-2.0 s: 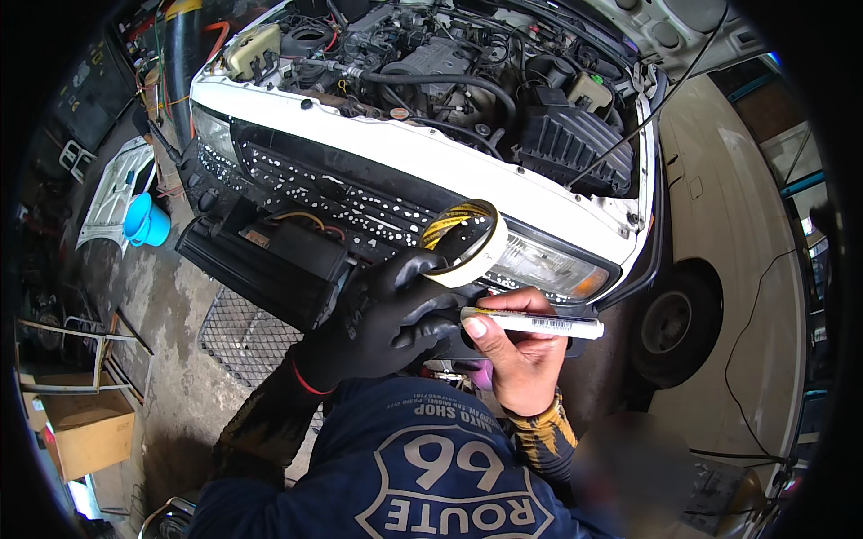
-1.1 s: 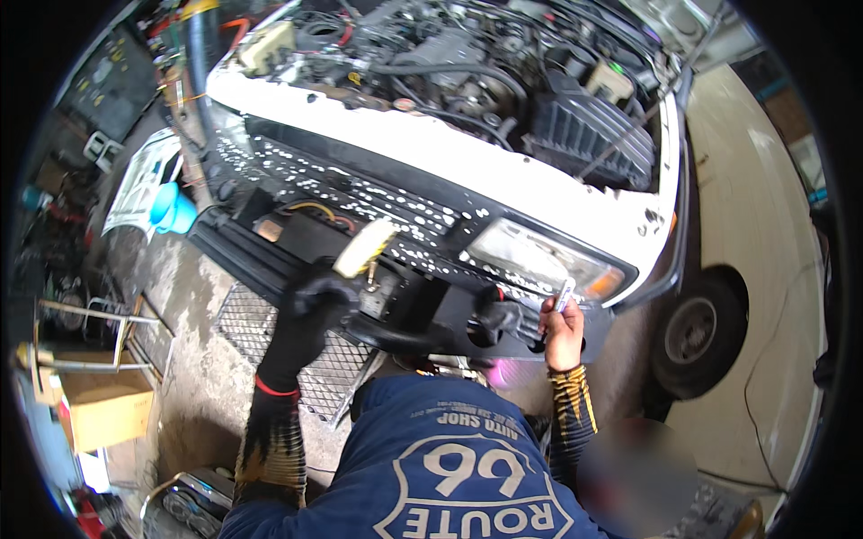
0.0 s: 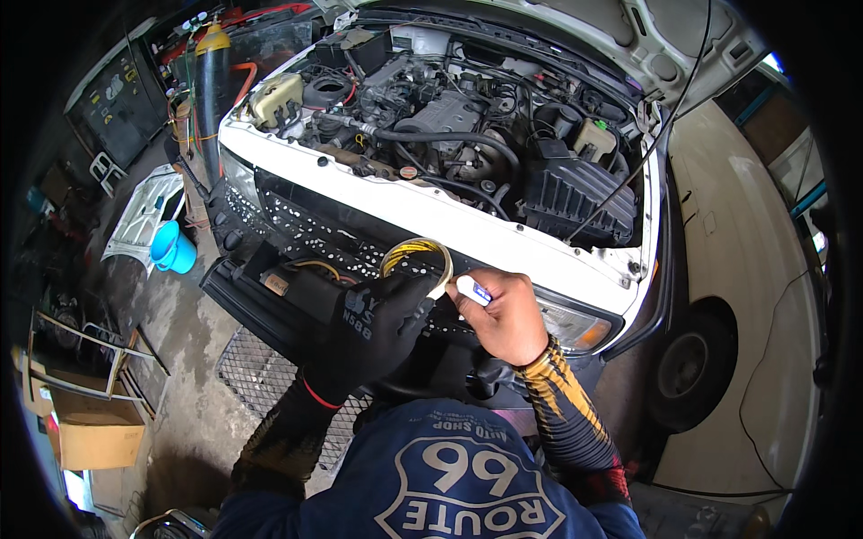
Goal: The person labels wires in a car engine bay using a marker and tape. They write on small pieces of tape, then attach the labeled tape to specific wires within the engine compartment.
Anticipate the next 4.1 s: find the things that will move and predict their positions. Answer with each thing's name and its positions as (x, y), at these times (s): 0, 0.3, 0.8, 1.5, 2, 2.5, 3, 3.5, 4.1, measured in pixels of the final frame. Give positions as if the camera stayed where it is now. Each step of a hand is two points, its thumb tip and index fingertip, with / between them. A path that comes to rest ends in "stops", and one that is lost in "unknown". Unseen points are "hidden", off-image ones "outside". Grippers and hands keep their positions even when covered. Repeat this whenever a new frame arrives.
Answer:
roll of masking tape: (417, 268) (421, 266) (415, 282) (394, 284) (406, 288) (449, 291) (468, 314) (459, 355) (451, 358)
white marker pen: (475, 291) (481, 278) (472, 307) (443, 325) (437, 323) (512, 320) (557, 301) (528, 328) (511, 310)
left hand: (423, 308)/(432, 277) (423, 301)/(433, 274) (417, 313)/(425, 290) (389, 317)/(400, 295) (403, 323)/(410, 304) (457, 326)/(463, 300) (444, 321)/(454, 309) (438, 325)/(455, 330) (431, 343)/(436, 328)
right hand: (461, 300)/(458, 291) (458, 287)/(457, 288) (448, 306)/(449, 303) (424, 317)/(424, 309) (439, 320)/(450, 309) (481, 315)/(492, 307) (519, 307)/(519, 314) (499, 345)/(483, 317) (484, 332)/(478, 314)

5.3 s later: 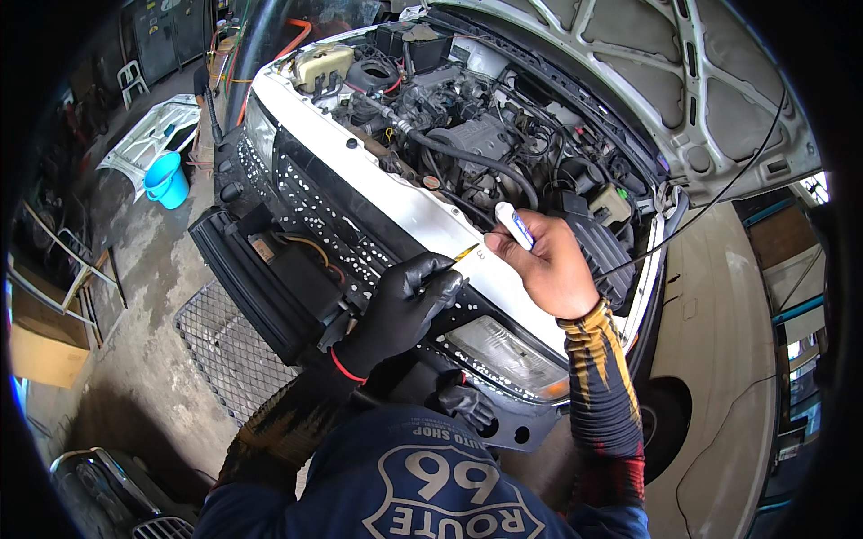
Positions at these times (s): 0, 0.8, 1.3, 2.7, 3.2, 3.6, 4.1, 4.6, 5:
roll of masking tape: (452, 265) (414, 249) hidden hidden hidden hidden hidden hidden hidden
white marker pen: (516, 226) (498, 246) (562, 170) (563, 238) (566, 230) (568, 225) (567, 222) (561, 233) (562, 233)
strip of masking tape marked 3: (479, 252) (441, 239) hidden (532, 217) (545, 212) (533, 209) (529, 208) (519, 218) (518, 219)
left hand: (452, 277)/(458, 276) (418, 242)/(419, 251) (306, 262)/(301, 248) (500, 144)/(501, 141) (506, 140)/(496, 140) (501, 142)/(506, 137) (504, 140)/(506, 137) (496, 146)/(494, 126) (507, 135)/(496, 121)
right hand: (487, 244)/(497, 246) (464, 230)/(468, 233) (533, 162)/(544, 155) (536, 225)/(540, 227) (549, 214)/(552, 222) (543, 215)/(541, 218) (545, 214)/(536, 216) (538, 225)/(530, 226) (538, 226)/(528, 227)

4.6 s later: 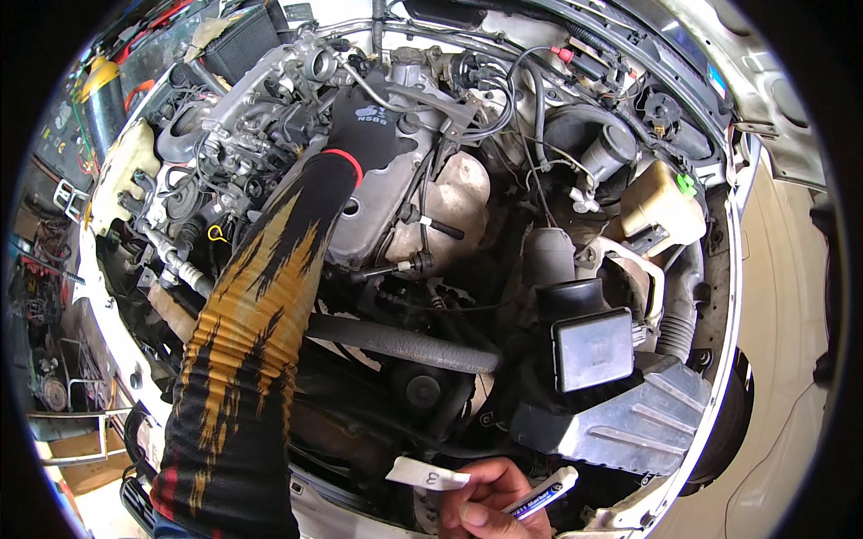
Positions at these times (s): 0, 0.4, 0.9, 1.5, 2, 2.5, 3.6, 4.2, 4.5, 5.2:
white marker pen: (538, 497) (537, 502) (542, 493) (544, 496) (547, 495) (542, 491) (549, 495) (559, 491) (557, 488) (559, 482)
strip of masking tape marked 3: (427, 476) (422, 487) (430, 478) (432, 490) (435, 495) (435, 491) (436, 498) (450, 487) (450, 475) (413, 382)
black spark plug wire: (419, 112) (419, 112) (419, 112) (419, 112) (419, 112) (419, 112) (425, 97) (417, 93) (431, 87) (386, 125)
left hand: (410, 137)/(395, 101) (421, 111)/(395, 89) (419, 131)/(403, 106) (409, 106)/(385, 106) (392, 116)/(373, 106) (400, 116)/(386, 95) (423, 94)/(415, 70) (435, 98)/(413, 71) (448, 95)/(440, 64) (402, 167)/(408, 158)
right hand: (469, 511)/(462, 476) (465, 517)/(455, 486) (476, 507)/(463, 475) (478, 509)/(466, 487) (482, 509)/(469, 487) (480, 507)/(466, 483) (480, 507)/(470, 491) (491, 503)/(481, 481) (488, 500)/(477, 474) (453, 434)/(455, 389)

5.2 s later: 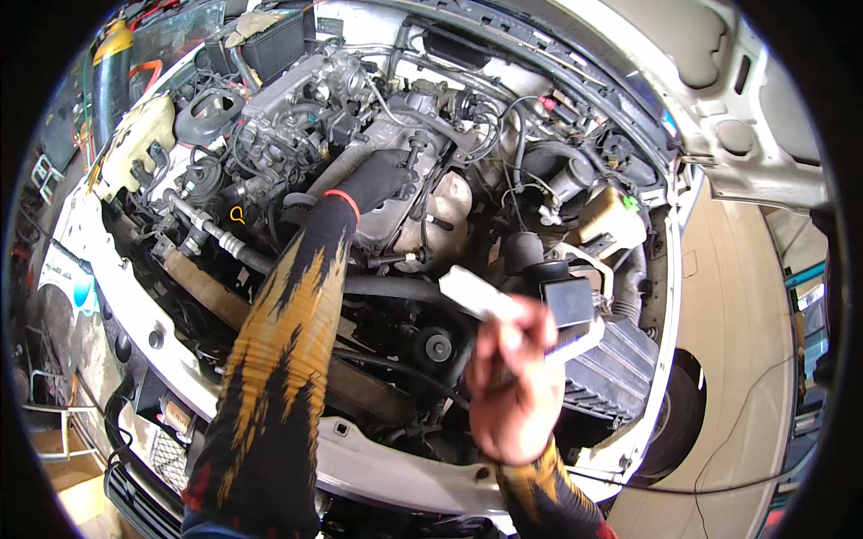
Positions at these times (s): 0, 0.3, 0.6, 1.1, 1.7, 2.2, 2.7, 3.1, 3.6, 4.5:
white marker pen: (572, 348) (446, 109) (427, 120) (427, 136) (428, 139) (448, 105) (452, 145) (512, 101) (481, 134) (470, 141)
strip of masking tape marked 3: (477, 295) (439, 154) (432, 149) (441, 164) (433, 151) (443, 163) (441, 163) (442, 163) (438, 147) (433, 142)
black spark plug wire: (419, 143) (422, 141) (423, 162) (430, 168) (427, 168) (443, 160) (431, 161) (433, 160) (430, 153) (426, 149)
left hand: (413, 178)/(416, 171) (411, 157)/(417, 143) (413, 168)/(428, 162) (417, 163)/(427, 165) (435, 166)/(431, 169) (432, 159)/(431, 159) (430, 156)/(424, 154) (426, 156)/(434, 155) (423, 145)/(431, 150) (420, 149)/(424, 158)
right hand: (509, 318)/(498, 304) (426, 132)/(436, 134) (432, 139)/(432, 137) (440, 157)/(435, 158) (437, 161)/(438, 159) (451, 126)/(444, 114) (463, 163)/(442, 156) (485, 119)/(488, 125) (444, 146)/(448, 153) (441, 152)/(435, 146)

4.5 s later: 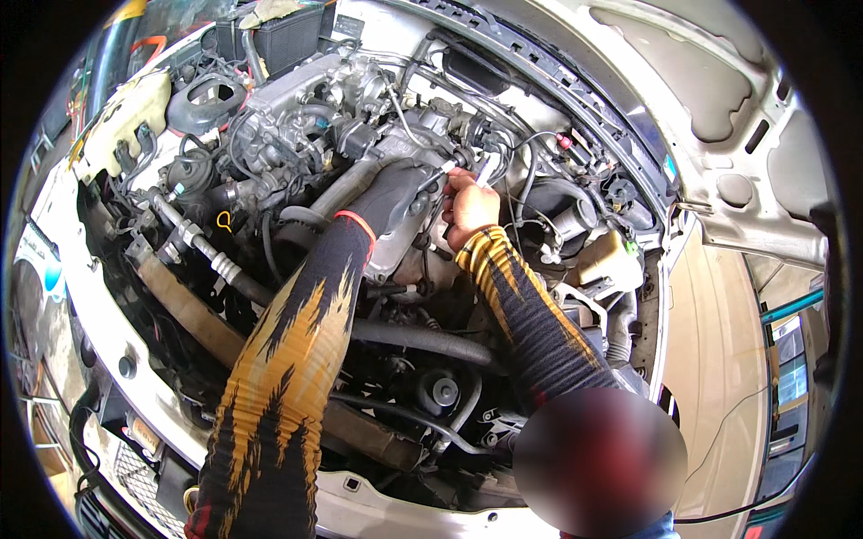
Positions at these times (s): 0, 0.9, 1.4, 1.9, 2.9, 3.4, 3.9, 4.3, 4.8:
roll of masking tape: hidden hidden hidden hidden (202, 510) (202, 510) (202, 510) (210, 538) hidden
white marker pen: (487, 171) (507, 127) (471, 161) (562, 138) outside outside (237, 493) (237, 507) hidden
strip of masking tape marked 3: (448, 167) (454, 176) (458, 177) (464, 167) outside stops
black spark plug wire: (440, 174) (446, 179) (448, 180) (444, 162) (420, 200) stops
left hand: (435, 174)/(437, 184) (432, 170)/(438, 170) (440, 167)/(448, 168) (427, 164)/(416, 151) outside outside unknown
right hand: (454, 179)/(449, 172) (495, 156)/(490, 145) (474, 191)/(461, 167) (537, 147)/(540, 151) outside outside (233, 501)/(227, 491) (242, 515)/(223, 511) unknown

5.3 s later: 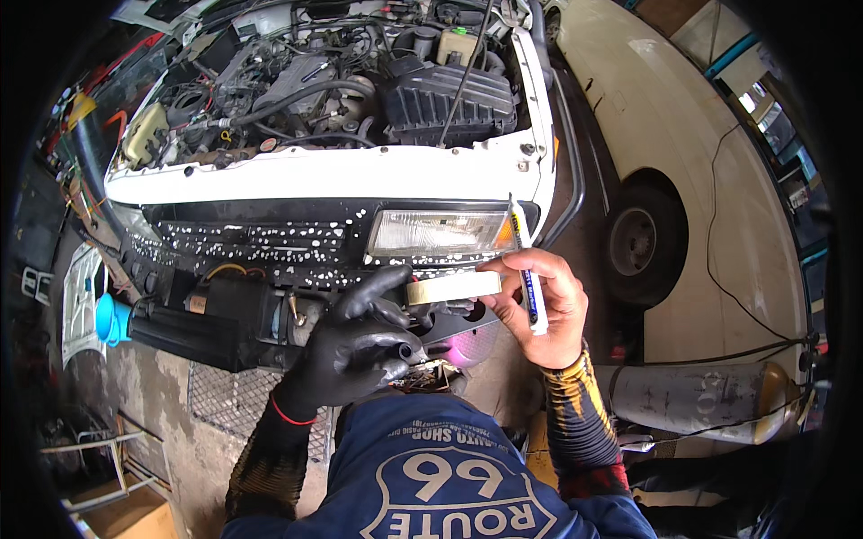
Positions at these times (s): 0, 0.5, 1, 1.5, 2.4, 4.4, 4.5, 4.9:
roll of masking tape: (453, 287) (395, 280) (300, 270) (276, 264) (249, 257) (249, 237) (250, 233) (292, 255)
white marker pen: (527, 267) (528, 240) (380, 300) (353, 260) (305, 254) (296, 277) (298, 261) (366, 283)
left hand: (406, 364)/(418, 345) (396, 355)/(393, 317) (282, 341)/(281, 317) (263, 331)/(259, 310) (251, 323)/(243, 289) (256, 312)/(253, 271) (261, 311)/(257, 272) (295, 310)/(290, 292)
right hand: (486, 298)/(501, 258) (488, 296)/(508, 237) (314, 288)/(328, 268) (294, 256)/(296, 242) (267, 258)/(281, 247) (262, 280)/(274, 269) (263, 279)/(275, 268) (346, 281)/(351, 287)

